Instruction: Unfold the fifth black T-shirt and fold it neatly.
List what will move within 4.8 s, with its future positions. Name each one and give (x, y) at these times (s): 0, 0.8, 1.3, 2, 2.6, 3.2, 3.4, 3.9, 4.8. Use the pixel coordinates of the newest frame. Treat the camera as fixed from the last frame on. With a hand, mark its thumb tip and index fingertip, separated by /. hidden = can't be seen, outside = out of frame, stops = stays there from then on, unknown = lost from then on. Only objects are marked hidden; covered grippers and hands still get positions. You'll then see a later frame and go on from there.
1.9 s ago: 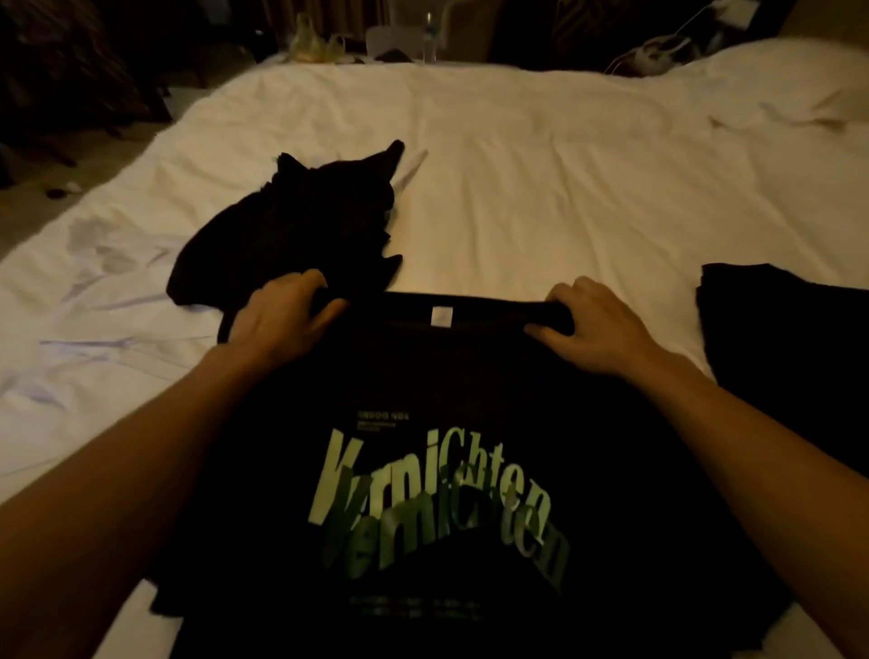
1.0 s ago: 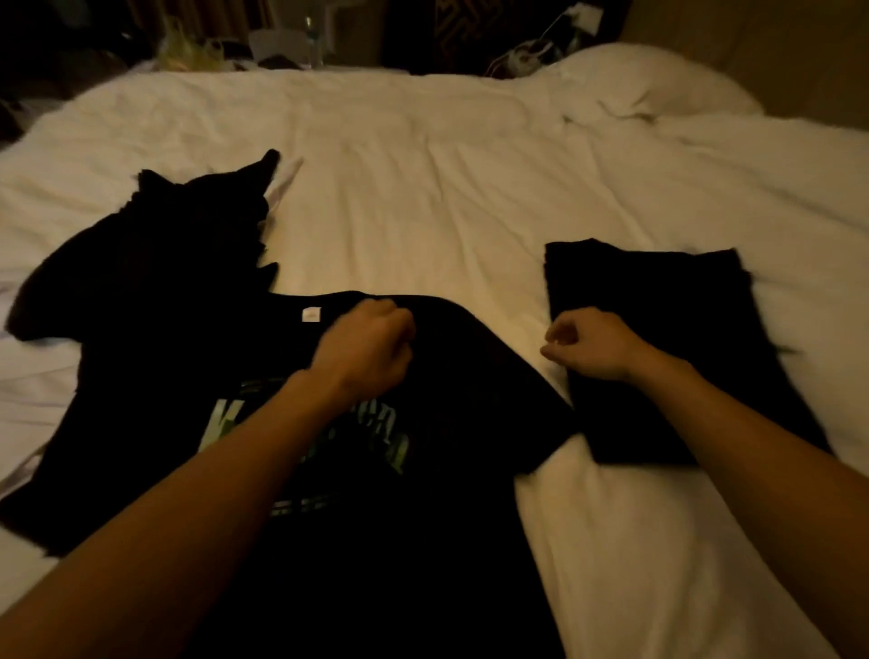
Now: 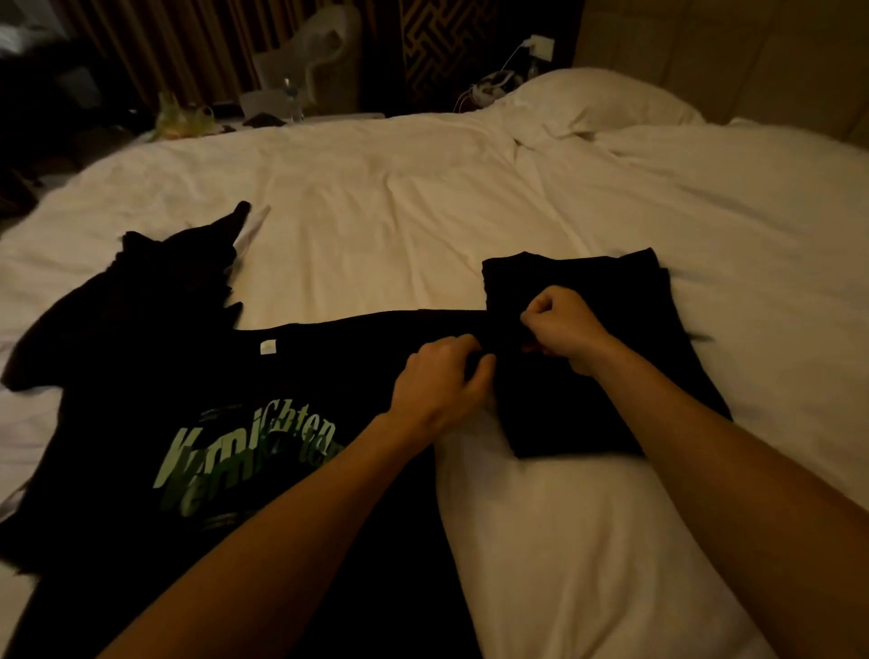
black T-shirt with green lettering: (244, 510) (255, 502) (237, 550) (272, 533) (213, 544) (245, 506) (240, 510) (272, 512) (298, 530)
left hand: (494, 352)/(483, 361) (472, 353)/(473, 342) (131, 441)/(130, 435) (4, 530)/outside outside outside outside (169, 358)/(175, 344) (234, 376)/(214, 345)
right hand: (526, 314)/(527, 316) (510, 315)/(520, 289) (239, 420)/(250, 388) outside/(59, 538) outside outside outside (270, 349)/(268, 346) (298, 353)/(319, 315)

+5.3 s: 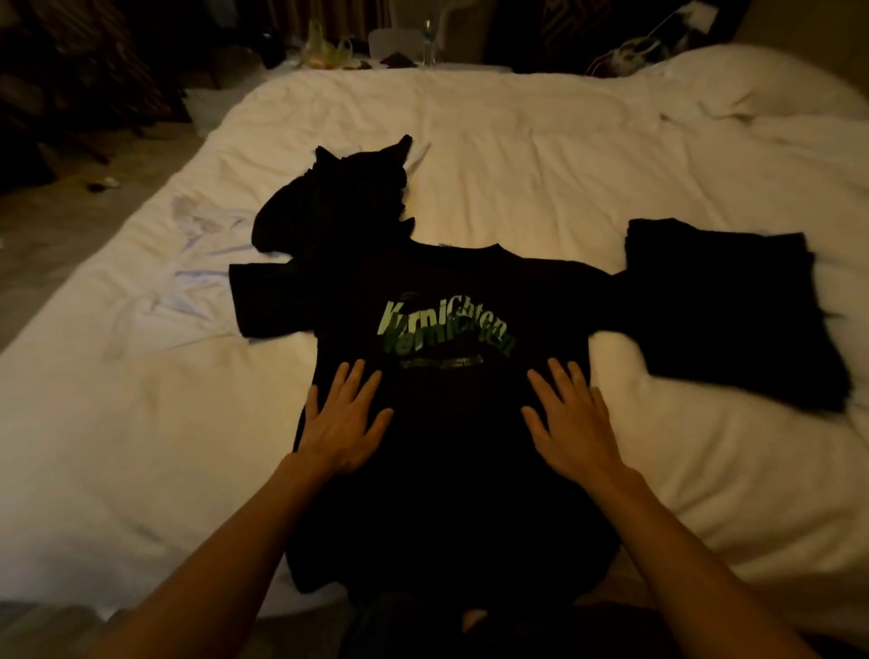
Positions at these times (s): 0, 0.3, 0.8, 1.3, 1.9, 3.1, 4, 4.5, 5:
black T-shirt with green lettering: (448, 401) (448, 401) (451, 399) (454, 409) (454, 412) (443, 405) (443, 405) (455, 360) (487, 350)
left hand: (389, 404)/(377, 365) (347, 485)/(322, 467) (299, 557)/(290, 578) (246, 571)/(249, 561) (221, 620)/(221, 592) (254, 594)/(247, 567) (595, 296)/(599, 287) (654, 282)/(661, 264) (633, 222)/(636, 222)
right hand: (527, 405)/(534, 368) (573, 526)/(601, 488) (606, 582)/(601, 569) (687, 599)/(684, 602) (712, 630)/(718, 629) (694, 637)/(697, 621) (686, 339)/(689, 354) (649, 325)/(677, 344) (655, 283)/(671, 280)

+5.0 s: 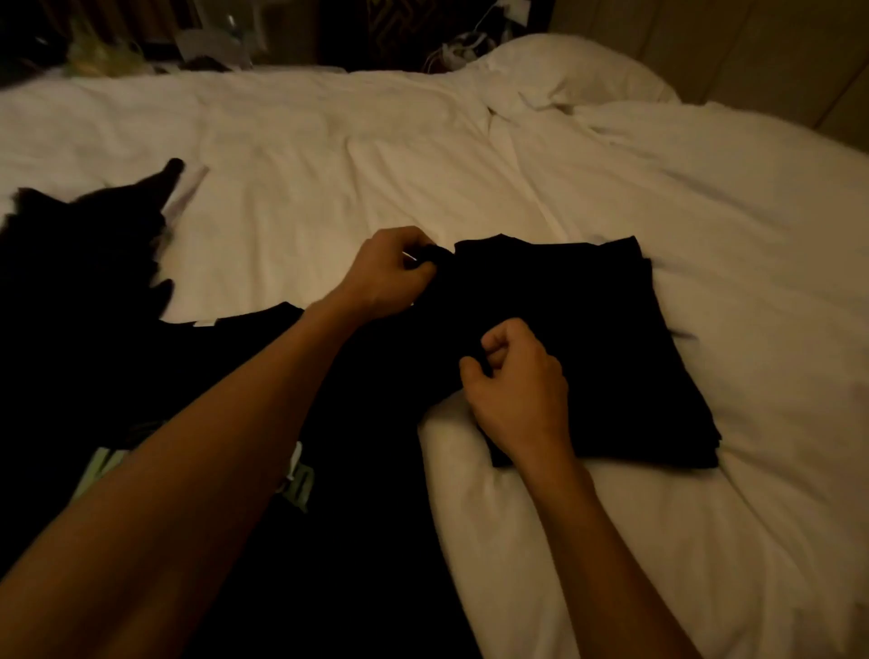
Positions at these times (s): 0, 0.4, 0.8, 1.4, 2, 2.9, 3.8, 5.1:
black T-shirt with green lettering: (224, 523) (204, 566) (188, 555) (188, 555) (188, 555) (156, 556) (214, 547) (248, 552)
left hand: (433, 260)/(437, 260) (225, 308)/(247, 293) (294, 380)/(291, 346) (263, 381)/(252, 338) outside outside (27, 316)/(22, 328) (101, 440)/(87, 393)
right hand: (465, 354)/(482, 348) (258, 420)/(279, 402) (296, 380)/(320, 355) (276, 392)/(313, 344) outside outside (93, 474)/(115, 496) (252, 398)/(282, 351)

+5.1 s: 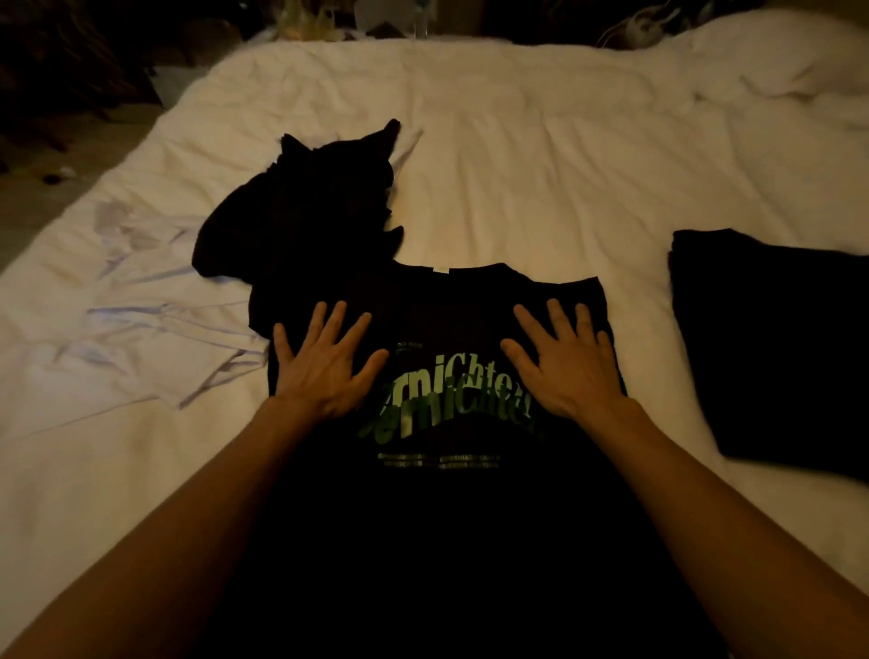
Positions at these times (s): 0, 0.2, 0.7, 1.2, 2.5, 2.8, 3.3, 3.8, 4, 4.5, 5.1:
black T-shirt with green lettering: (441, 469) (441, 469) (441, 469) (446, 473) (453, 552) (454, 524) (464, 453) (457, 397) (455, 387) (451, 373) (451, 364)
left hand: (383, 348)/(365, 309) (358, 426)/(340, 377) (251, 648)/(212, 605) outside outside outside (188, 431)/(190, 417) (282, 293)/(285, 294) (300, 270)/(297, 267) (303, 265)/(266, 254) (264, 426)/(251, 445)
right hand: (509, 340)/(523, 305) (520, 436)/(525, 382) outside/(685, 643) outside outside outside (800, 443)/(799, 442) (640, 291)/(642, 297) (615, 275)/(621, 282) (602, 273)/(625, 271) (644, 438)/(658, 472)

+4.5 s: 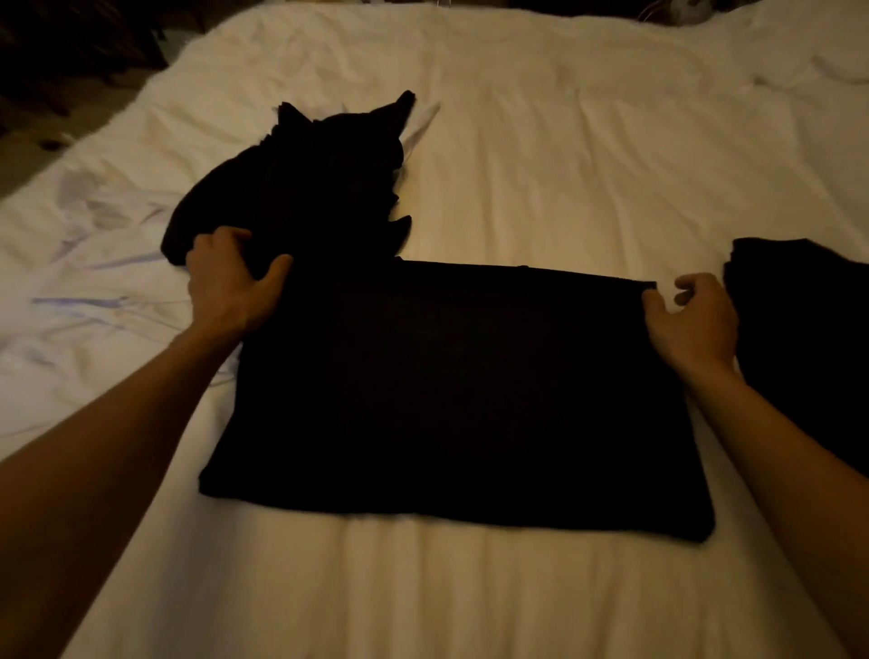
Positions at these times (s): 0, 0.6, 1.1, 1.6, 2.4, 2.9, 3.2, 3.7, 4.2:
black T-shirt with green lettering: (458, 390) (461, 409) (460, 424) (504, 636) outside (449, 592) (422, 609) outside outside
left hand: (288, 258)/(247, 243) (223, 461)/(208, 483) (184, 492)/(199, 487) outside (120, 570)/(138, 566) (235, 421)/(222, 404) (245, 418)/(230, 435) (230, 405)/(210, 411) (436, 339)/(423, 364)
right hand: (649, 286)/(676, 285) (701, 509)/(719, 556) (748, 544)/(768, 551) outside outside outside outside outside outside

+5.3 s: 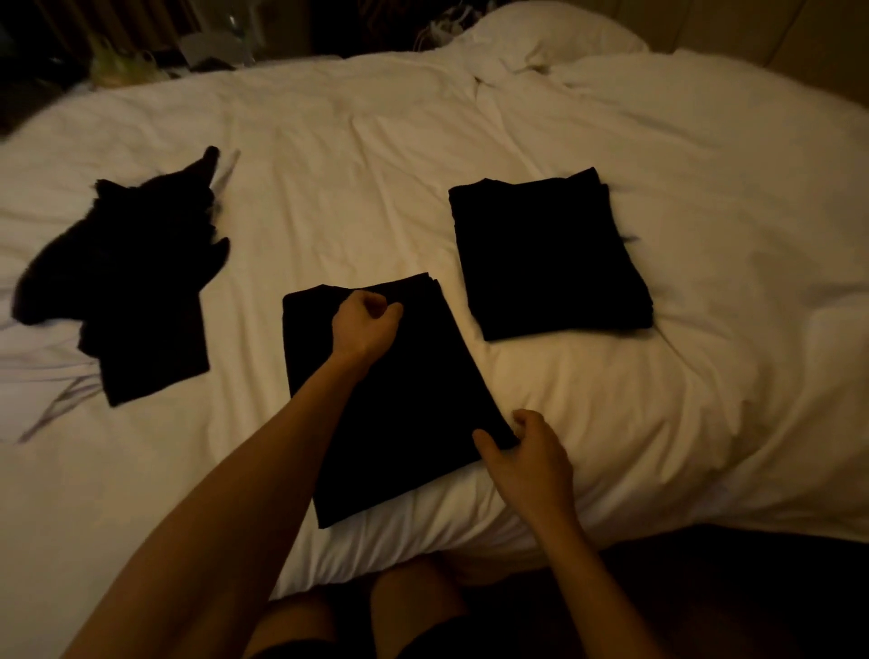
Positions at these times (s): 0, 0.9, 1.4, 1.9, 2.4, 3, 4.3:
black T-shirt with green lettering: (387, 391) (383, 428) (408, 395) (533, 389) (542, 196) (546, 251) (533, 264)
left hand: (396, 302)/(382, 301) (297, 517)/(299, 486) (272, 387)/(269, 362) (461, 296)/(456, 279) (477, 84)/(468, 67) (498, 250)/(493, 241) (531, 290)/(508, 257)
right hand: (476, 433)/(512, 415) (486, 488)/(458, 462) (543, 358)/(540, 332) (675, 287)/(673, 273) (660, 56)/(661, 38) (613, 248)/(611, 235) (566, 285)/(586, 251)

